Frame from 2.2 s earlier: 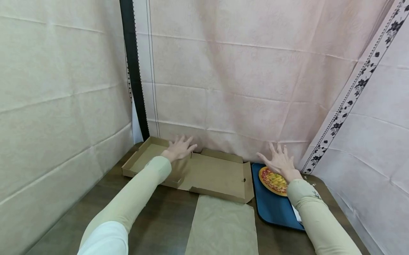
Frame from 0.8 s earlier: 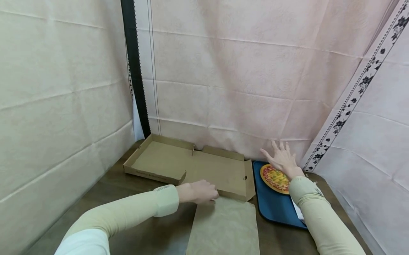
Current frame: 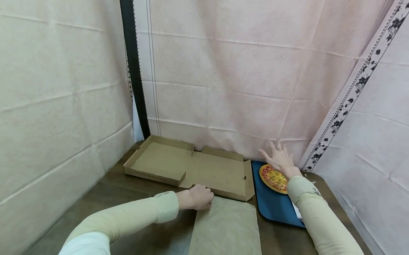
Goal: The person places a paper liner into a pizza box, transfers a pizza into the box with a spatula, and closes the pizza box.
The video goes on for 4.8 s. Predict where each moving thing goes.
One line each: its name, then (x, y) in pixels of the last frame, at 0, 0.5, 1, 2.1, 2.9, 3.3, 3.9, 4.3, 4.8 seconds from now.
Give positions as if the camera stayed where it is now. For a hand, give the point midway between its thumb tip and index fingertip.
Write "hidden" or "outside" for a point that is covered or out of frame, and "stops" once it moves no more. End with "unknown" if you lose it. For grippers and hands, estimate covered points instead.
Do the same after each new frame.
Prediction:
brown paper liner: (226, 228) (226, 228) (226, 228) (226, 228) (228, 224) (228, 227) (230, 226) (231, 222) (231, 213)
left hand: (208, 204) (208, 207) (211, 205) (206, 210) (210, 206) (210, 204) (210, 197) (210, 193) (206, 186)

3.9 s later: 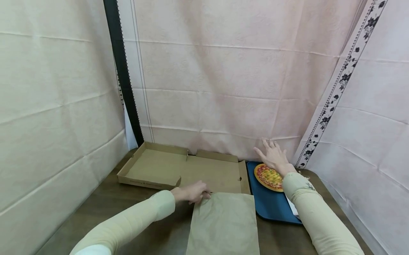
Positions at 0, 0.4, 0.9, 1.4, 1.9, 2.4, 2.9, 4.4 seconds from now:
brown paper liner: (224, 225) (225, 221) (225, 213) (225, 203) (223, 193) (221, 185) (215, 180) (194, 164)
left hand: (206, 199) (206, 195) (202, 188) (199, 182) (195, 177) (192, 174) (185, 173) (166, 167)

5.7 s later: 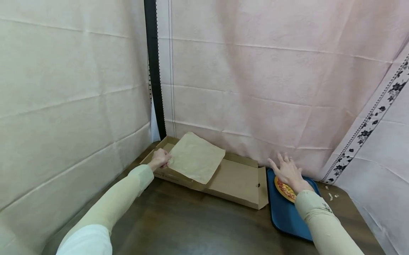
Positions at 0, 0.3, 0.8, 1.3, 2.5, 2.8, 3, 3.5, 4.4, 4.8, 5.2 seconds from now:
brown paper liner: (196, 157) (194, 157) (186, 152) (183, 152) (177, 155) (179, 156) (179, 158) (180, 159) (180, 161) (176, 161) (176, 161)
left hand: (169, 159) (167, 159) (161, 155) (158, 155) (153, 158) (154, 159) (155, 158) (156, 157) (159, 157) (156, 154) (146, 152)

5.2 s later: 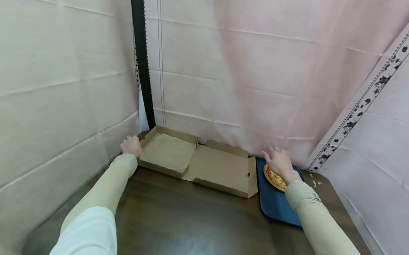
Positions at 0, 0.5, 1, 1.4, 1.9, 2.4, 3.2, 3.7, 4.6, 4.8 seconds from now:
left hand: (136, 144) (134, 148) (135, 147) (135, 147) (136, 147) (178, 142) (253, 173) (265, 192) (263, 197) (263, 197)
right hand: (264, 150) (256, 178) (254, 179) (251, 177) (253, 176) (264, 165) (279, 156) (285, 174) (320, 236) (328, 237)

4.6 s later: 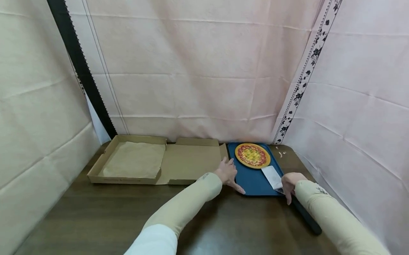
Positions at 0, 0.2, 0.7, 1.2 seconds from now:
metal spatula with black handle: (281, 191) (283, 190) (277, 183) (273, 177)
right hand: (292, 202) (298, 200) (289, 185) (281, 181)

